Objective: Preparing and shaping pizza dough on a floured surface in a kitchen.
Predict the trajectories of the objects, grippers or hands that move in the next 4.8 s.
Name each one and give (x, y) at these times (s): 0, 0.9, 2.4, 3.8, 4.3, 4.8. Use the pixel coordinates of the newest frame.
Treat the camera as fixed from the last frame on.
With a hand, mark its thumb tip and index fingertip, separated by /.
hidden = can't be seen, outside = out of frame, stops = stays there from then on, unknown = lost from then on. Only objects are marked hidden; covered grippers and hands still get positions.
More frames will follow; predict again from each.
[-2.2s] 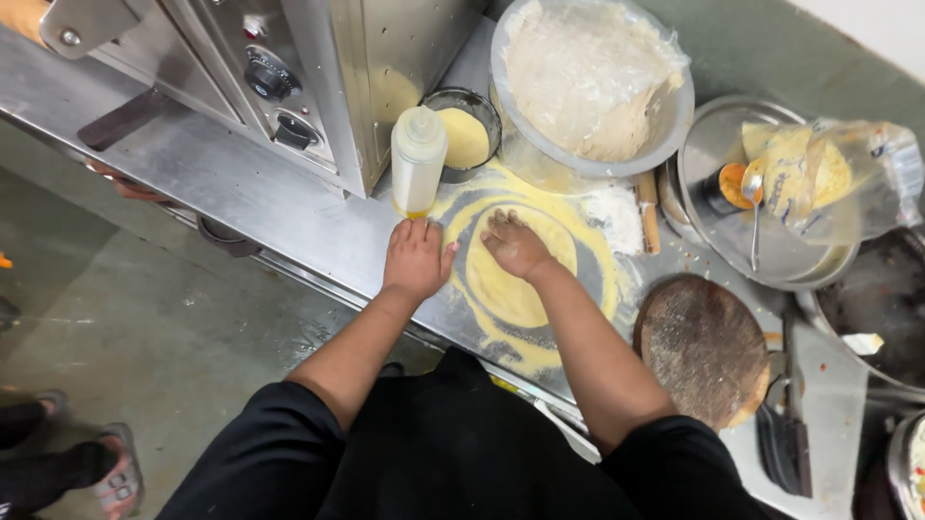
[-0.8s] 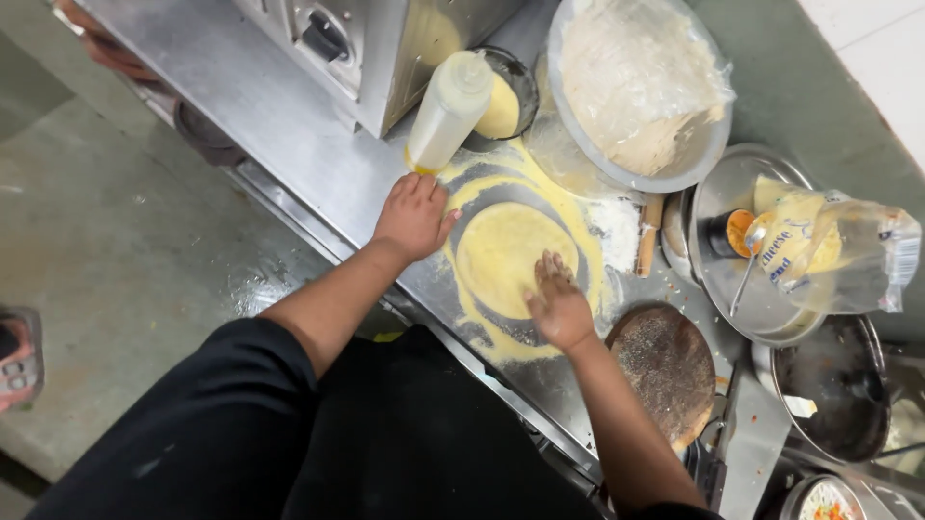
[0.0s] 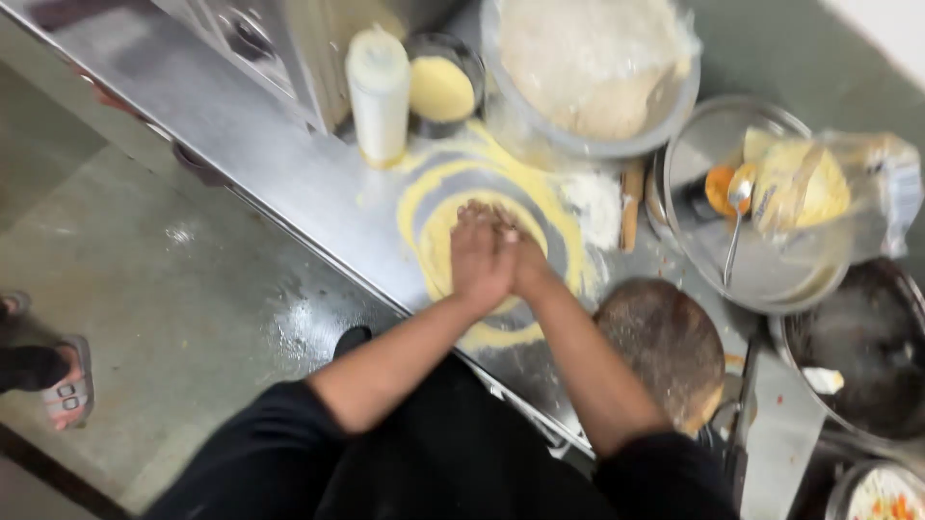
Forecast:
round pizza dough base: (477, 253) (494, 253) (479, 234) (475, 231) (474, 231) (485, 253)
left hand: (499, 238)/(479, 213) (503, 238)/(474, 194) (487, 223)/(469, 179) (497, 239)/(478, 189) (387, 211)/(379, 198) (371, 215)/(352, 195)
right hand: (495, 259)/(489, 235) (493, 261)/(509, 223) (484, 238)/(513, 210) (487, 235)/(512, 206) (484, 221)/(514, 199) (495, 218)/(513, 201)

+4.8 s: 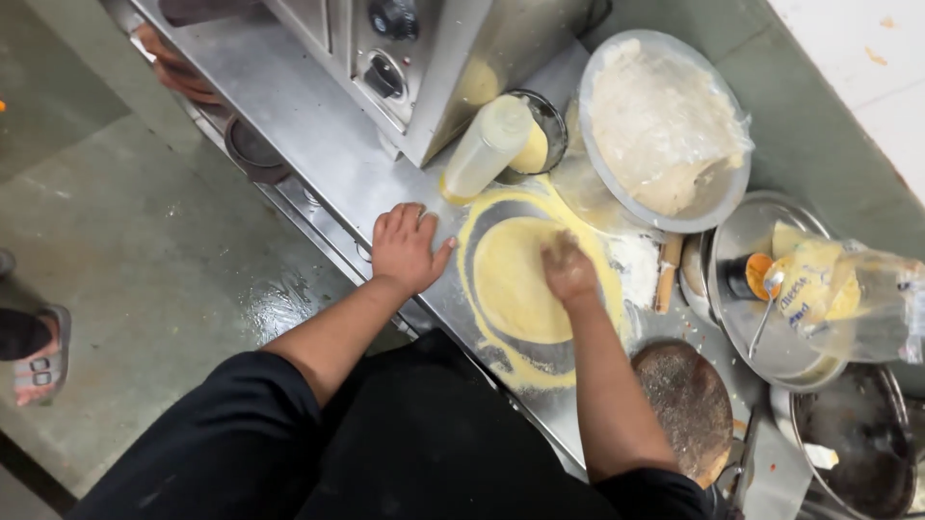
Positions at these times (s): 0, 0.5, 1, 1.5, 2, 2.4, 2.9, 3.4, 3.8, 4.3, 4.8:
round pizza dough base: (526, 280) (522, 273) (531, 269) (533, 264) (536, 266) (541, 263) (539, 256) (534, 258) (534, 257) (541, 266) (541, 265)
right hand: (542, 249)/(557, 234) (525, 239)/(534, 223) (493, 242)/(509, 215) (473, 259)/(482, 233) (487, 298)/(488, 271) (507, 325)/(509, 297) (535, 279)/(571, 267) (546, 249)/(573, 230) (559, 249)/(563, 232) (555, 327)/(561, 305) (529, 347)/(532, 315)

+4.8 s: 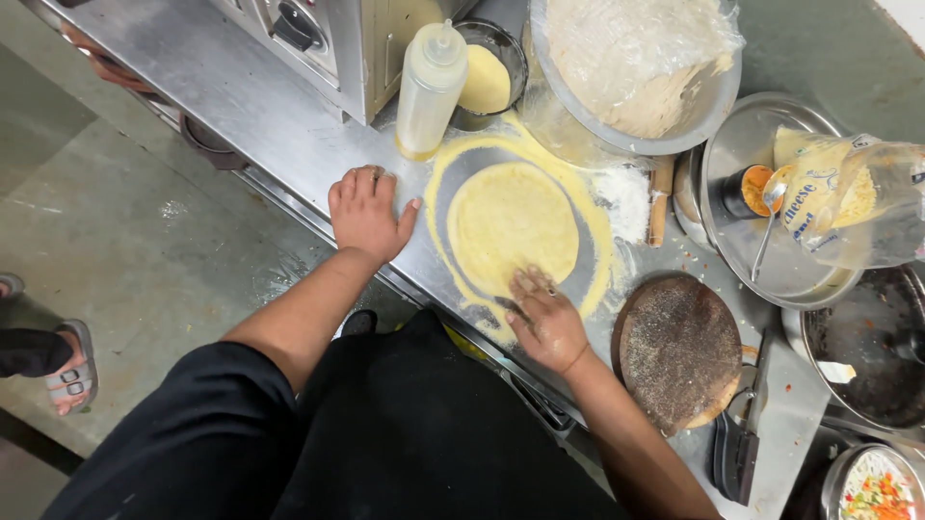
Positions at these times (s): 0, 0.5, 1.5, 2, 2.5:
left hand: (414, 204)/(391, 178) (412, 202)/(390, 177) (414, 202)/(393, 178) (530, 221)/(510, 168) (528, 219)/(524, 175)
right hand: (506, 317)/(508, 283) (474, 296)/(475, 266) (486, 210)/(492, 178) (503, 221)/(508, 184) (510, 232)/(529, 199)

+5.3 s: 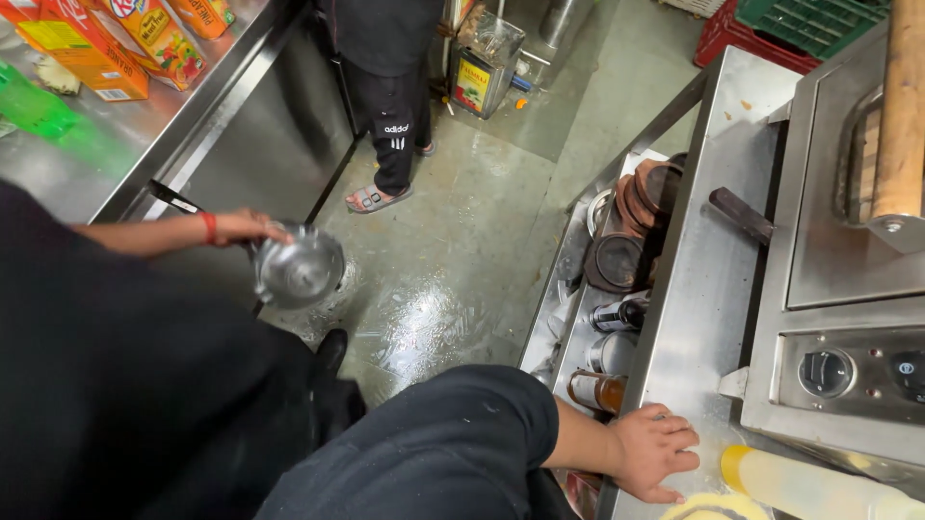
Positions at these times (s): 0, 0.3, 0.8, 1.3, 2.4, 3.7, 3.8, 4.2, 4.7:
round pizza dough base: (711, 516) outside (716, 517) (718, 519) outside (693, 495) (696, 503) outside outside
left hand: (676, 500)/(685, 463) (660, 469)/(675, 434) (640, 432)/(644, 393) (642, 428)/(645, 390) (642, 429)/(646, 390) (649, 431)/(656, 396) (648, 433)/(653, 396) (659, 445)/(663, 405) (537, 164)/(549, 191)
right hand: (744, 500)/(751, 491) outside (681, 459)/(713, 454) (667, 443)/(679, 430) outside/(632, 518) (692, 475)/(733, 469) (729, 502)/(760, 502) outside (578, 229)/(582, 207)

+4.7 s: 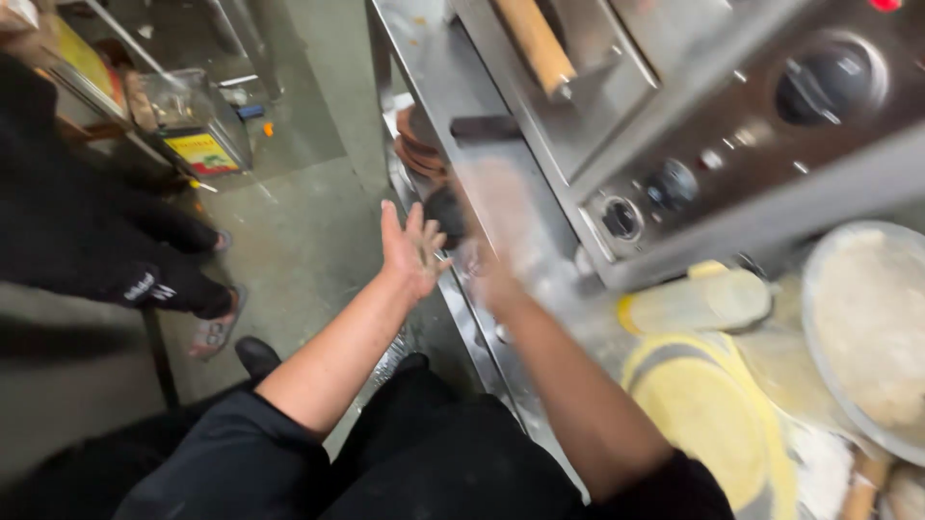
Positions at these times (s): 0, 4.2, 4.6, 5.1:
round pizza dough base: (699, 430) (699, 430) (699, 430) (675, 407)
left hand: (385, 198)/(416, 207) (426, 322)/(433, 323) (513, 397)/(499, 387) (661, 371)/(643, 340)
right hand: (460, 254)/(453, 223) outside outside outside

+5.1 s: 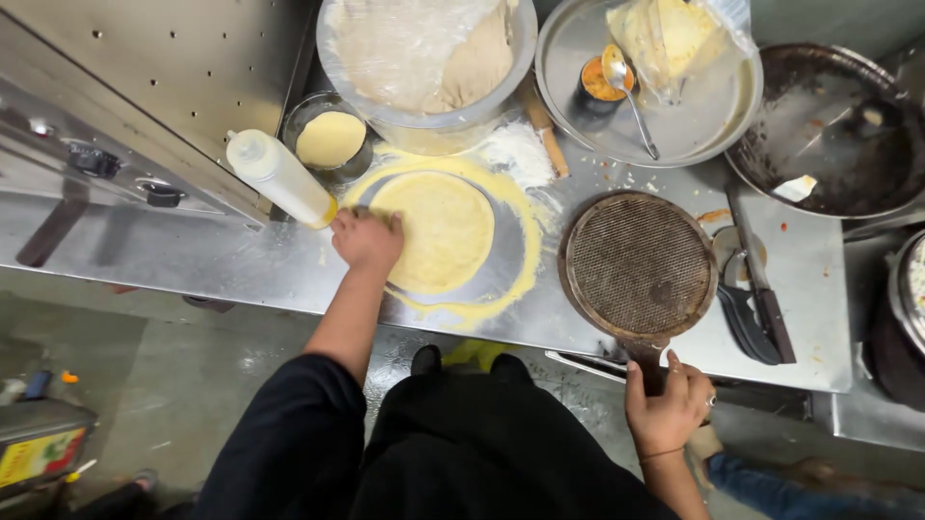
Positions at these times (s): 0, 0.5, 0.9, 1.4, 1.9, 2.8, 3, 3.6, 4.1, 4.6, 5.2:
round pizza dough base: (431, 231) (447, 238) (488, 238) (583, 290) (633, 330) (655, 268) (643, 264) (646, 268) (643, 267) (638, 278) (618, 271)
left hand: (397, 217)/(359, 210) (472, 226)/(460, 220) (426, 284)/(432, 283) (522, 236)/(570, 244) (554, 263)/(620, 283) (578, 205)/(628, 228) (608, 257)/(604, 232) (603, 327)/(609, 304) (599, 329)/(611, 312) (591, 317)/(602, 300) (595, 230)/(574, 211)
right hand: (631, 367)/(671, 356) (478, 247)/(482, 231) (432, 242)/(439, 205) (623, 245)/(613, 215) (741, 339)/(676, 314) (754, 277)/(701, 260) (692, 296)/(708, 272) (643, 345)/(661, 323) (629, 340)/(632, 327) (644, 352)/(656, 345) (664, 257)/(696, 271)

